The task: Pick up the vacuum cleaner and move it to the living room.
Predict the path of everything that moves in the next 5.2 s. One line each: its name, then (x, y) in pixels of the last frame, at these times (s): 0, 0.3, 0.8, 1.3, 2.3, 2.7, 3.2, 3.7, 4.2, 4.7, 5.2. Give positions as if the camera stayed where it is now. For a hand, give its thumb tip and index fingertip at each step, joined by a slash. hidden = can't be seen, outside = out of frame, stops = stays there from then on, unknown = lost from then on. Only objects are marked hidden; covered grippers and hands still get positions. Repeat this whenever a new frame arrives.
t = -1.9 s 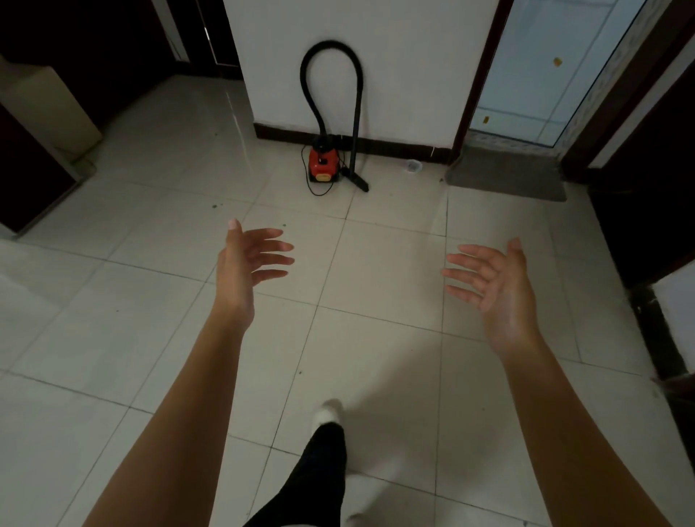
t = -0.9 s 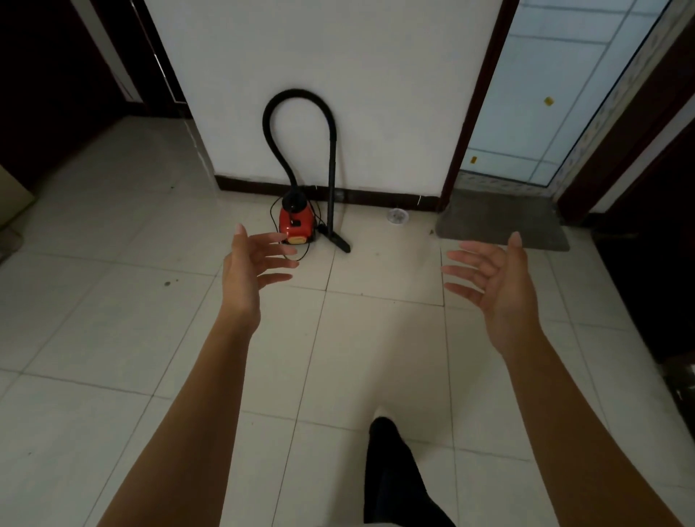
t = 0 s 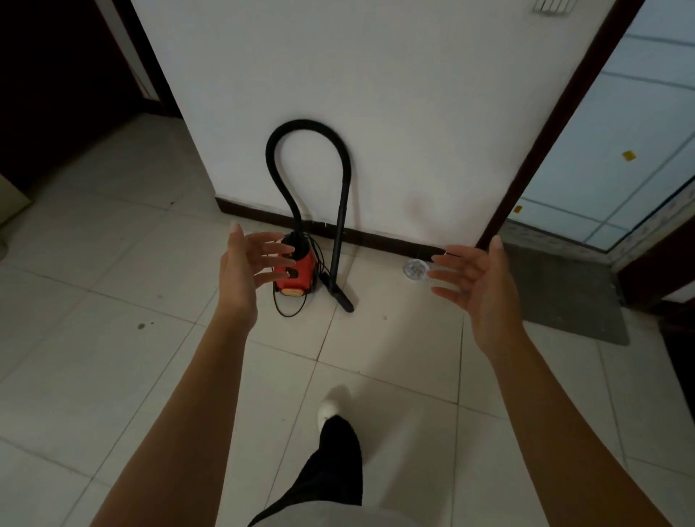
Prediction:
black vacuum wand with hose and nozzle: (339, 239) (339, 239) (339, 239) (339, 239) (339, 239) (339, 239) (342, 237) (343, 236) (346, 238) (351, 238) (353, 198)
black power plug with cord: hidden hidden hidden hidden (294, 260) hidden hidden hidden (290, 276) (297, 281) (285, 256)
left hand: (235, 226)/(284, 240) (240, 154)/(279, 169) (211, 148)/(245, 158) (248, 161)/(275, 170) (288, 240)/(297, 245) (299, 240)/(291, 234) (297, 241)/(291, 234) (300, 241)/(294, 238) (295, 246)/(291, 247) (297, 248)/(296, 252) (283, 211)/(283, 217)
right hand: (490, 241)/(441, 251) (431, 160)/(395, 173) (364, 131)/(342, 150) (360, 141)/(344, 156) (349, 239)/(342, 243) (339, 240)/(343, 235) (332, 244)/(337, 238) (333, 244)/(337, 239) (337, 245)/(341, 240) (342, 242)/(345, 238) (342, 199)/(344, 195)

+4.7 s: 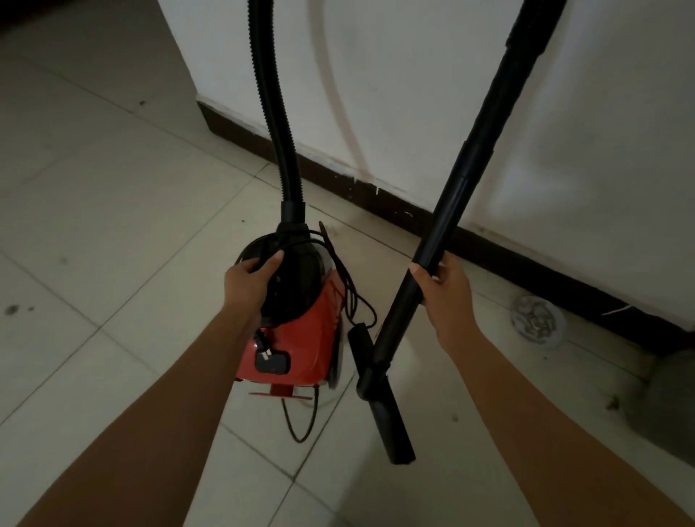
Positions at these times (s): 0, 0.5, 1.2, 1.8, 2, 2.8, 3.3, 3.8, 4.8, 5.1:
red vacuum cleaner body: (293, 318) (155, 369) hidden hidden hidden hidden hidden hidden hidden hidden
black vacuum wand with hose and nozzle: (433, 246) (637, 24) hidden hidden hidden hidden hidden hidden hidden hidden
black power plug with cord: (263, 344) outside hidden hidden hidden hidden hidden hidden hidden hidden
left hand: (283, 250)/(282, 260) outside unknown
right hand: (412, 264)/(422, 250) (620, 38)/(589, 39) unknown

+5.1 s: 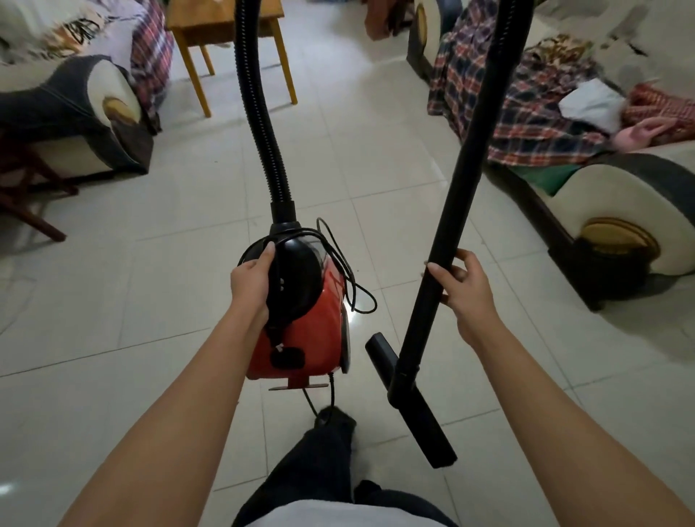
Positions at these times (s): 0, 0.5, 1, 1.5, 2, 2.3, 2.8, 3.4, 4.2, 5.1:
red vacuum cleaner body: (298, 313) (291, 186) (299, 112) (323, 58) (327, 29) (329, 4) outside outside outside outside
black vacuum wand with hose and nozzle: (442, 252) (392, 134) (385, 62) (391, 19) outside outside outside outside outside outside
black power plug with cord: (276, 338) (276, 200) (286, 122) (314, 66) (319, 36) (321, 9) outside outside outside outside
left hand: (275, 243)/(279, 262) (276, 133)/(280, 147) (290, 66)/(293, 78) (309, 19)/(312, 30) outside/(318, 9) outside outside outside outside outside
right hand: (430, 263)/(440, 252) (383, 143)/(391, 137) (378, 69)/(384, 65) (387, 22)/(391, 20) outside outside outside outside outside outside

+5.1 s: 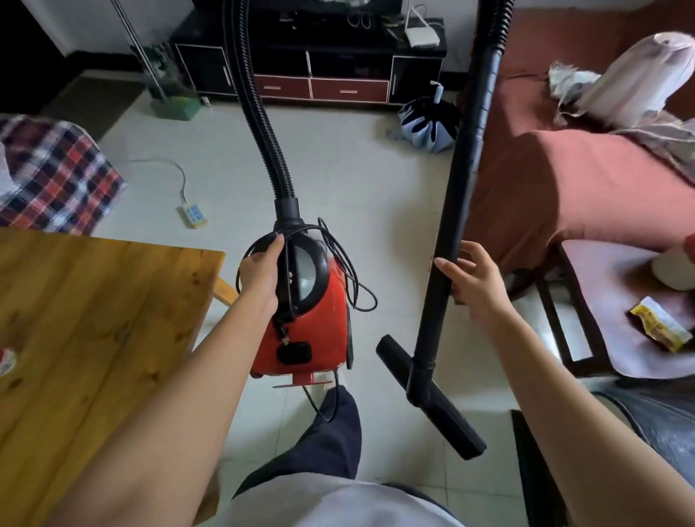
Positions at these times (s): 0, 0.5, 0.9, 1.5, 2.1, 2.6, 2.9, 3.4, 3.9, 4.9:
red vacuum cleaner body: (303, 310) (294, 197) (288, 147) (240, 132) (185, 123) (189, 114) (205, 108) (221, 105) (230, 135) (244, 180)
black vacuum wand with hose and nozzle: (447, 246) (391, 117) (353, 57) (281, 40) (215, 34) (218, 31) (240, 30) (262, 41) (266, 80) (279, 159)
black power plug with cord: (281, 330) (281, 203) (280, 151) (237, 138) (182, 129) (184, 120) (199, 113) (209, 106) (218, 137) (233, 180)
left hand: (282, 232)/(283, 255) (272, 131)/(275, 143) (258, 91)/(263, 102) (198, 81)/(209, 94) (143, 77)/(153, 88) (150, 69)/(158, 80) (172, 61)/(178, 79) (201, 64)/(205, 73) (217, 97)/(220, 111) (236, 154)/(237, 158)
right hand: (435, 260)/(445, 247) (386, 136)/(392, 126) (351, 79)/(354, 68) (283, 57)/(283, 52) (219, 50)/(220, 46) (220, 45)/(222, 43) (242, 44)/(245, 42) (262, 52)/(267, 52) (265, 88)/(270, 87) (279, 163)/(281, 163)

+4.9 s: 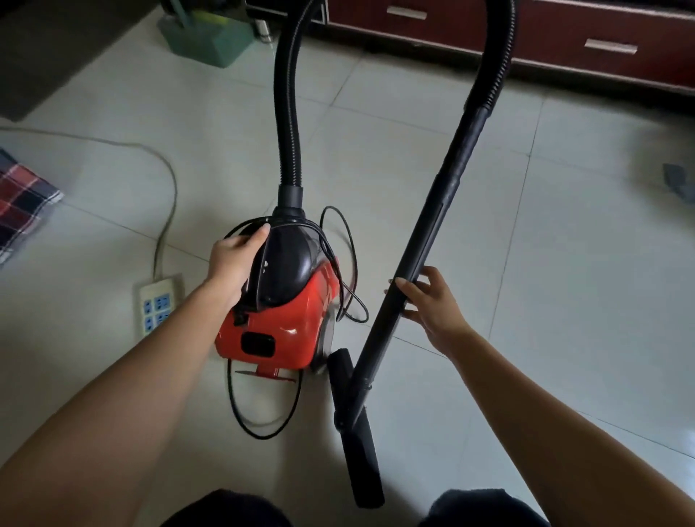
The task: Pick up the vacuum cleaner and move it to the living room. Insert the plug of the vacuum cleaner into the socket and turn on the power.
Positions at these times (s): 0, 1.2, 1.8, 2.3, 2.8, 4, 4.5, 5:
red vacuum cleaner body: (280, 301) (266, 295) stops
black vacuum wand with hose and nozzle: (408, 272) (392, 281) (402, 305) (403, 314) (397, 309) stops
black power plug with cord: (240, 317) (224, 306) hidden hidden (227, 337) hidden (166, 288) (124, 297)
left hand: (269, 223)/(267, 239) (247, 218)/(253, 228) (239, 242)/(238, 224) (237, 252)/(237, 234) (227, 256)/(221, 234) (213, 265)/(212, 249) (182, 275)/(185, 280) (134, 297)/(126, 289)
right hand: (400, 279)/(405, 271) (389, 282)/(385, 280) (391, 313)/(407, 299) (398, 327)/(407, 316) (396, 297)/(401, 274) (258, 252)/(255, 245) (238, 266)/(232, 260) (241, 240)/(232, 231)

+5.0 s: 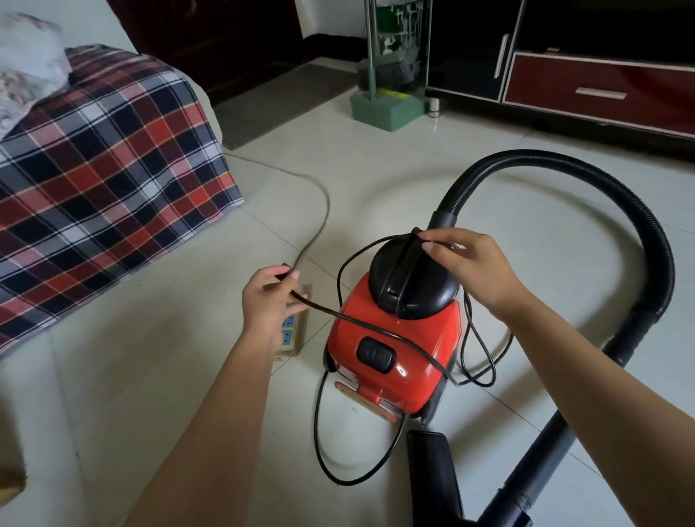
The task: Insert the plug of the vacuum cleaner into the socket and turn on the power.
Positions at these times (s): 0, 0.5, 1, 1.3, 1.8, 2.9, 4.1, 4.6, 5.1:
black power plug with cord: (285, 276) (294, 297) (272, 306) (300, 258) (294, 202) (277, 324) (274, 316) stops
left hand: (296, 277)/(290, 269) (286, 301)/(284, 295) (271, 311)/(269, 308) (301, 259)/(295, 251) (294, 207)/(288, 203) (274, 326)/(275, 319) (266, 306)/(274, 303) (274, 314)/(279, 308) (272, 312)/(275, 310)
right hand: (424, 243)/(415, 233) (450, 230)/(441, 219) (465, 215)/(454, 207) (497, 219)/(480, 209) (509, 212)/(489, 201) (451, 215)/(436, 208) (431, 216)/(415, 213) (424, 217)/(412, 214) (362, 214)/(355, 204)

